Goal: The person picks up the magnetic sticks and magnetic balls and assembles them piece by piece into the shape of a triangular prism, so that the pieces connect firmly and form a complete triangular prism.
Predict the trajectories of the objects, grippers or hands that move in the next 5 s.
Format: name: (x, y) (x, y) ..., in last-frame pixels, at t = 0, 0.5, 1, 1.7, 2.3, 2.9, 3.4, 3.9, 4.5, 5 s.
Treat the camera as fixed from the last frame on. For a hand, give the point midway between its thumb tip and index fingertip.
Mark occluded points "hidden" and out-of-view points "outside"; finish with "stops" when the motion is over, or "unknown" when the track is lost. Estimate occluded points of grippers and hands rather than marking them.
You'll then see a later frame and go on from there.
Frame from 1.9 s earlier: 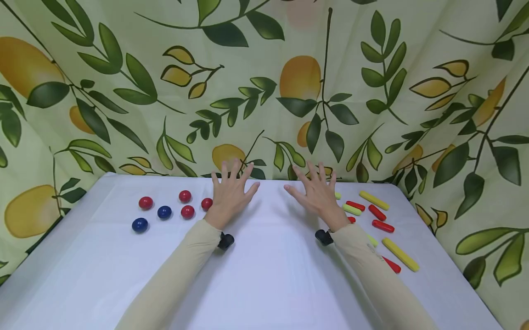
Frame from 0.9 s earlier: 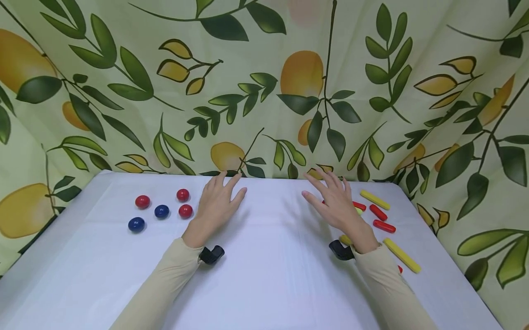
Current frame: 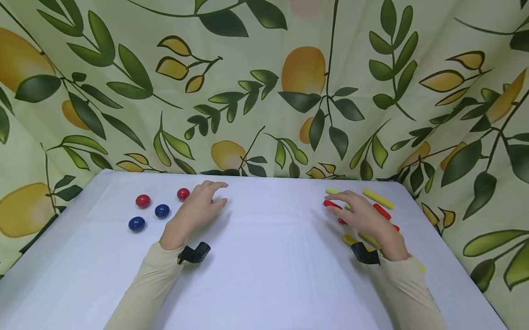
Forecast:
red magnetic ball: (205, 203) (205, 203) (206, 202) (207, 202) (208, 202) (219, 203) (228, 209) (238, 214) (248, 221) (255, 225)
short red magnetic stick: (343, 221) (345, 220) (348, 220) (347, 218) (339, 214) (331, 215) (326, 215) (319, 218) (305, 223) (298, 227)
left hand: (227, 193) (221, 199) (214, 205) (211, 205) (213, 204) (223, 205) (233, 212) (243, 217) (253, 225) (260, 230)
right hand: (331, 206) (336, 217) (343, 227) (345, 224) (337, 219) (329, 219) (324, 219) (317, 221) (303, 227) (294, 233)

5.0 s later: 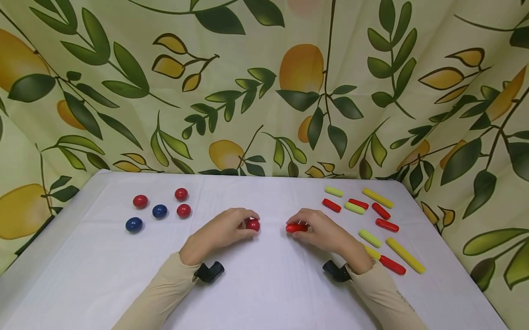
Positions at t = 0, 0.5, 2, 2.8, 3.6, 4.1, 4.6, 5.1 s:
red magnetic ball: (253, 225) (257, 231) (263, 241) (267, 252) (269, 254) stops
short red magnetic stick: (297, 227) (289, 231) (282, 241) (280, 243) (273, 242) (273, 238) stops
left hand: (259, 230) (264, 237) (264, 242) (247, 226) (235, 217) (218, 208) (207, 207) (197, 208)
right hand: (292, 233) (286, 237) (279, 247) (278, 249) (273, 249) stops

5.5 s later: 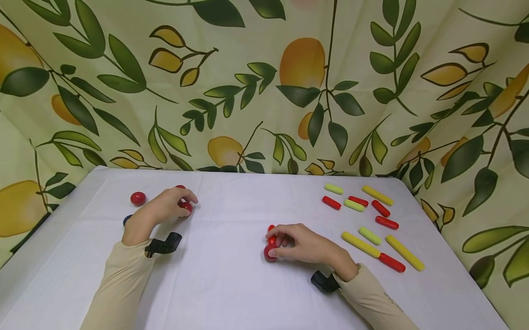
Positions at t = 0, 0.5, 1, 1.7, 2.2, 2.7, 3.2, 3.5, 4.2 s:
red magnetic ball: (185, 207) (189, 210) (200, 210) (215, 211) (227, 215) (235, 219) (245, 222) (246, 223) (254, 224)
short red magnetic stick: (272, 236) (272, 236) (270, 235) (270, 235) (269, 236) (268, 236) (263, 238) (262, 240) (260, 242)
left hand: (194, 211) (197, 216) (208, 215) (222, 216) (233, 220) (242, 224) (251, 226) (253, 226) (259, 226)
right hand: (271, 250) (270, 250) (269, 252) (269, 252) (268, 252) (266, 253) (263, 257) stops

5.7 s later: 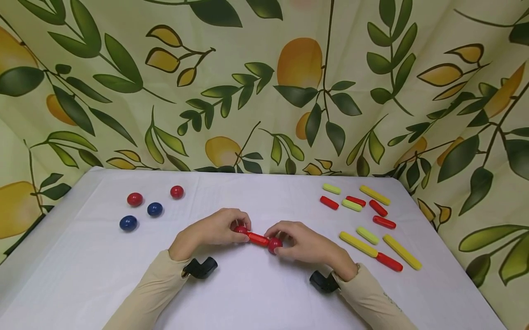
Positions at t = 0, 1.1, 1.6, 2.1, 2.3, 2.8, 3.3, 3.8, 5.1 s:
red magnetic ball: (275, 246) (277, 237) (277, 237) (278, 237) (277, 235) (277, 234) (275, 228) stops
short red magnetic stick: (329, 203) (329, 203) (329, 203) (329, 203) (327, 203) (326, 210) (314, 214) (300, 228) (285, 241)
right hand: (271, 247) (298, 219) (314, 208) (319, 209) (321, 208) (322, 211) (311, 216) (297, 226) (285, 237)

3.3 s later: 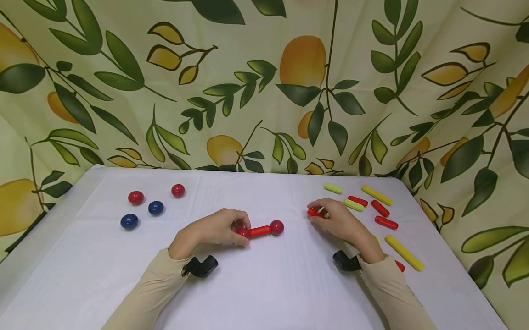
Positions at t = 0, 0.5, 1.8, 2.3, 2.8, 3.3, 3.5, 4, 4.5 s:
short red magnetic stick: (316, 214) (302, 228) (286, 241) (282, 243) (279, 249) stops
left hand: (250, 242) (251, 240) (252, 239) (252, 238) (252, 235) (241, 217) (237, 211) (225, 195) (210, 189)
right hand: (313, 215) (298, 226) (286, 237) (285, 229) (280, 233) stops

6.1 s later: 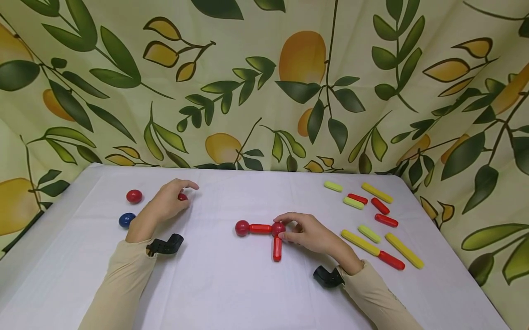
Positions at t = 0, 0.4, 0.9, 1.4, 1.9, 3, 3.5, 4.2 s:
red magnetic ball: (242, 227) (242, 227) (247, 221) (246, 220) (249, 217) (258, 209) (266, 206) (268, 205)
red magnetic ball: (182, 197) (185, 202) (188, 206) (192, 211) (207, 211) (238, 229) (247, 237) (252, 242)
short red magnetic stick: (260, 229) (260, 228) (264, 223) (263, 223) (266, 223) (271, 219) (275, 217) (275, 217)
short red magnetic stick: (277, 248) (277, 249) (277, 245) (276, 245) (277, 244) (275, 241) (271, 238) (270, 237)
left hand: (194, 196) (196, 204) (199, 208) (202, 218) (216, 214) (245, 237) (255, 245) (258, 249)
right hand: (279, 232) (279, 232) (282, 230) (278, 246) (278, 248) (278, 243) stops

